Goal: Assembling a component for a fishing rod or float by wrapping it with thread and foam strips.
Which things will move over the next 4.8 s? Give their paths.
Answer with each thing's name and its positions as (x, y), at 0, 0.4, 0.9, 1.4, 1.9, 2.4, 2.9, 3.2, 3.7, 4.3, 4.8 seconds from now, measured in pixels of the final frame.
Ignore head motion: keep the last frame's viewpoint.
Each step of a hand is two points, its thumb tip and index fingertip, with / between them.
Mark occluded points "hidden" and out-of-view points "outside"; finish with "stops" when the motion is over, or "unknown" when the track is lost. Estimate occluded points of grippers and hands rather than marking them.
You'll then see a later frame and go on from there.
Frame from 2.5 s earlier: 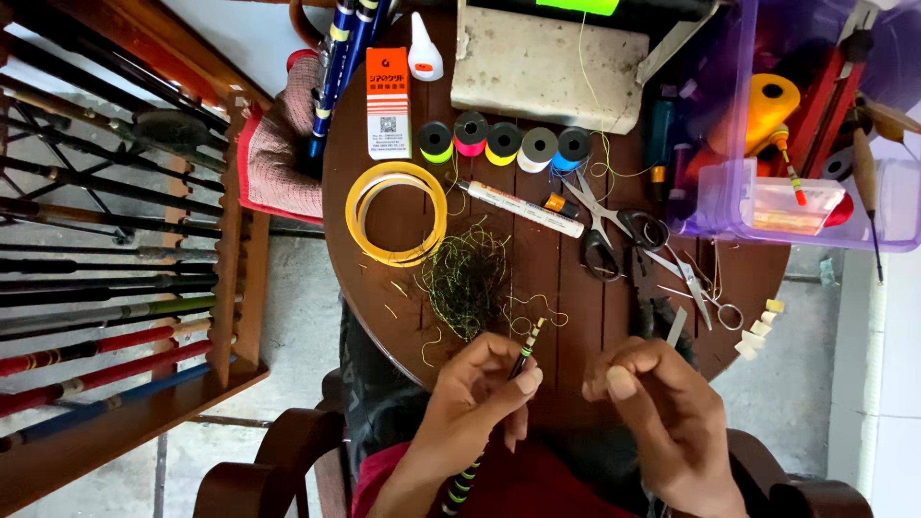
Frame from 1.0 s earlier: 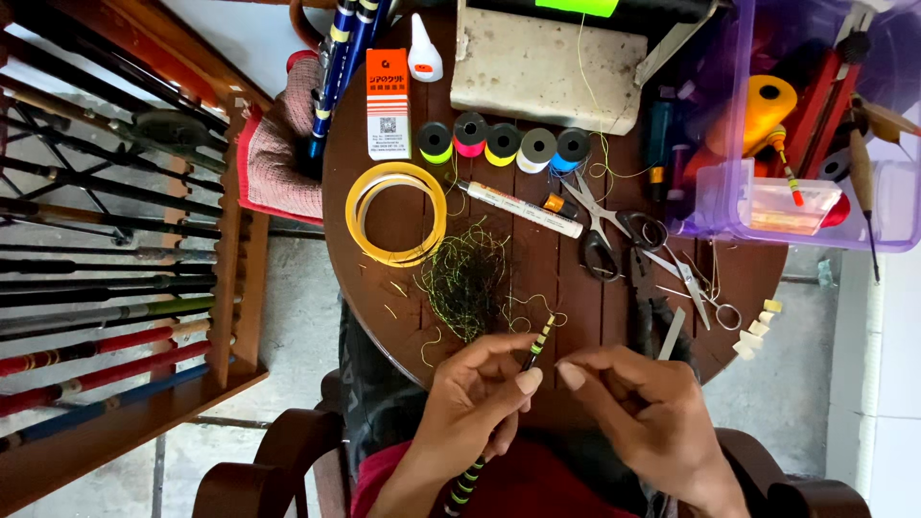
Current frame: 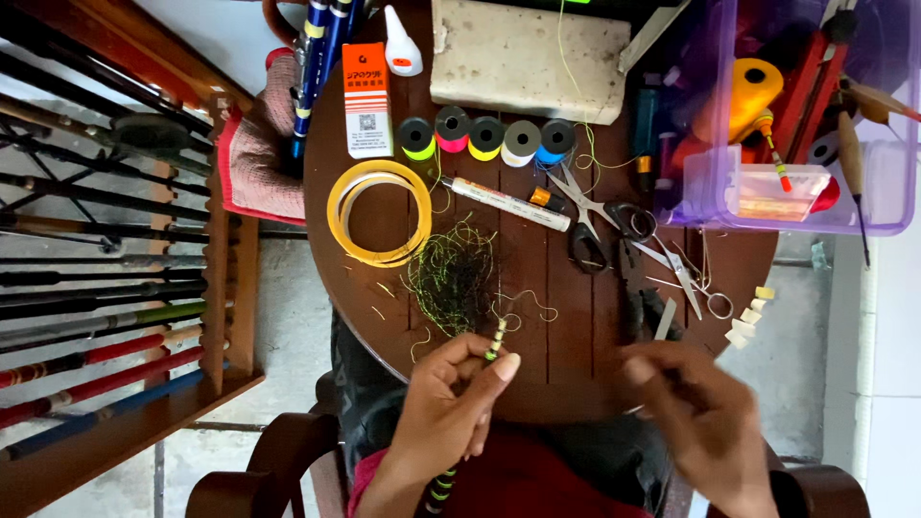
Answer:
black fishing rod with yellow-green bands: (478, 383) (484, 381) (498, 394) (510, 411) (510, 409) (510, 410) (507, 409) (509, 409) (491, 391) (474, 375) (469, 368)
thin metal cutter blade: (665, 322) (663, 331) (616, 354) (536, 394) (528, 392) (523, 395) (521, 394) (523, 393) (600, 362) (660, 337) (653, 331)
strand of neon green thread: (491, 354) (495, 354) (515, 368) (528, 384) (529, 383) (525, 384) (525, 384) (525, 385) (506, 366) (484, 345) (480, 345)
left hand: (513, 364)/(504, 372) (514, 361)/(507, 375) (535, 377)/(528, 391) (553, 399)/(538, 417) (553, 400)/(539, 415) (551, 400)/(537, 415) (549, 401)/(539, 414) (551, 402)/(527, 420) (536, 382)/(529, 398) (510, 357)/(506, 368) (512, 358)/(508, 368)
right hand: (624, 379)/(613, 365) (648, 362)/(678, 346) (657, 357)/(667, 344) (582, 389)/(567, 375) (578, 384)/(560, 377) (575, 385)/(555, 384) (572, 383)/(550, 383) (573, 383)/(551, 381) (652, 369)/(647, 350) (663, 344)/(674, 345) (535, 370)/(526, 373)

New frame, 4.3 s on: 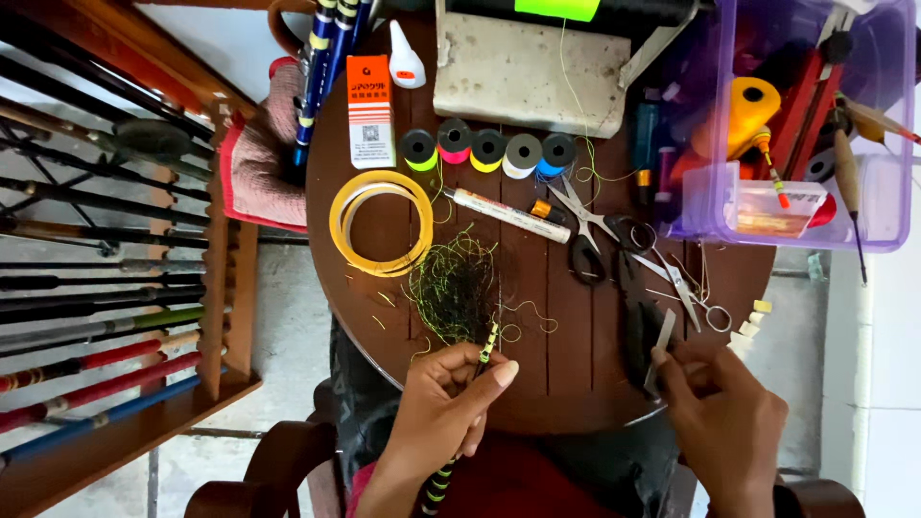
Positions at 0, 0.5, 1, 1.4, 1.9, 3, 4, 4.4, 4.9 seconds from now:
black fishing rod with yellow-green bands: (473, 387) (469, 381) (453, 385) (485, 381) (485, 368) (472, 361) (494, 380) stops
strand of neon green thread: (484, 357) (480, 357) (464, 349) (500, 353) (524, 359) (597, 348) hidden hidden hidden
left hand: (510, 370)/(506, 380) (512, 371)/(508, 381) (470, 368)/(474, 384) (507, 376)/(500, 387) (500, 362)/(498, 369) (493, 371)/(496, 328) (502, 390)/(515, 342) (499, 386)/(510, 334) (511, 391)/(516, 343)
right hand: (662, 357)/(672, 358) (535, 383)/(526, 386) (517, 361)/(513, 319) (510, 351)/(511, 363) (563, 363)/(549, 380) (614, 362)/(605, 385) (519, 352)/(515, 361) (545, 346)/(561, 382) (520, 360)/(533, 324)

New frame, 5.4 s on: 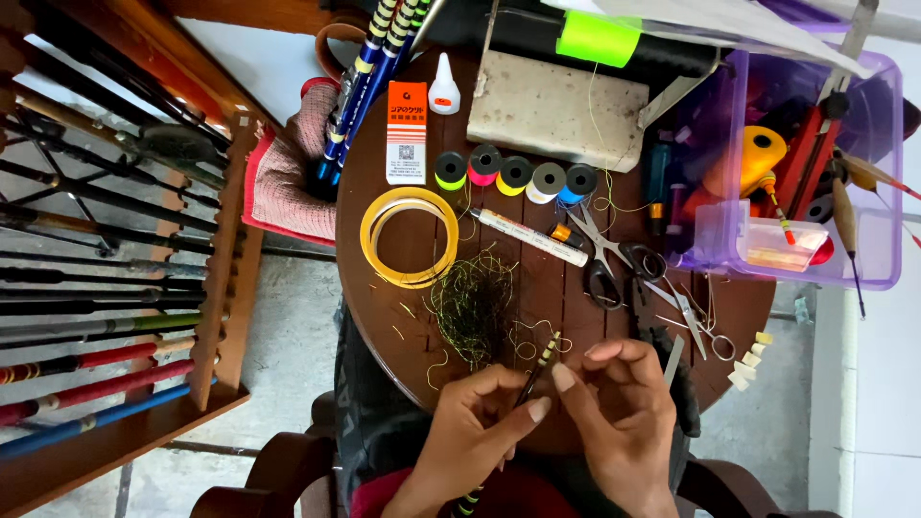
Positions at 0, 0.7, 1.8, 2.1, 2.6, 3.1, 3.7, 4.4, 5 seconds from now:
black fishing rod with yellow-green bands: (525, 391) (517, 381) (521, 382) (524, 388) (525, 380) (520, 374) (515, 375) (540, 393) (539, 405)
left hand: (543, 402)/(537, 384) (531, 388)/(532, 388) (532, 390)/(537, 384) (538, 396)/(525, 361) (537, 391)/(539, 386) (533, 385)/(535, 385) (520, 385)/(520, 386) (550, 406)/(545, 403) (551, 417)/(559, 359)
right hand: (562, 375)/(591, 361) (606, 364)/(613, 356) (573, 362)/(571, 384) (541, 371)/(536, 380) (602, 388)/(599, 416) (744, 455)/(721, 471) (558, 377)/(563, 381) (567, 346)/(553, 349) (579, 351)/(551, 348)

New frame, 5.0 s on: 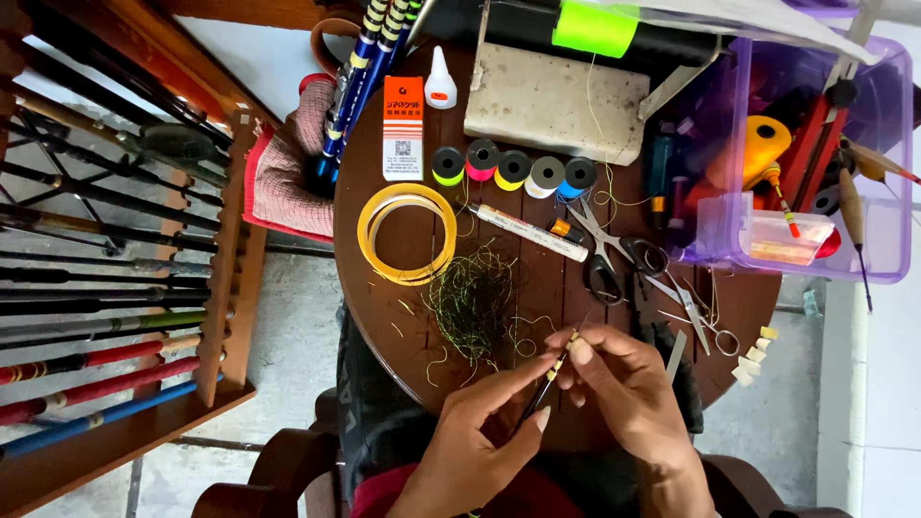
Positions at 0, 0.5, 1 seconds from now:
right hand: (575, 347)/(547, 343) (578, 350)/(564, 354) (579, 353)/(552, 348)

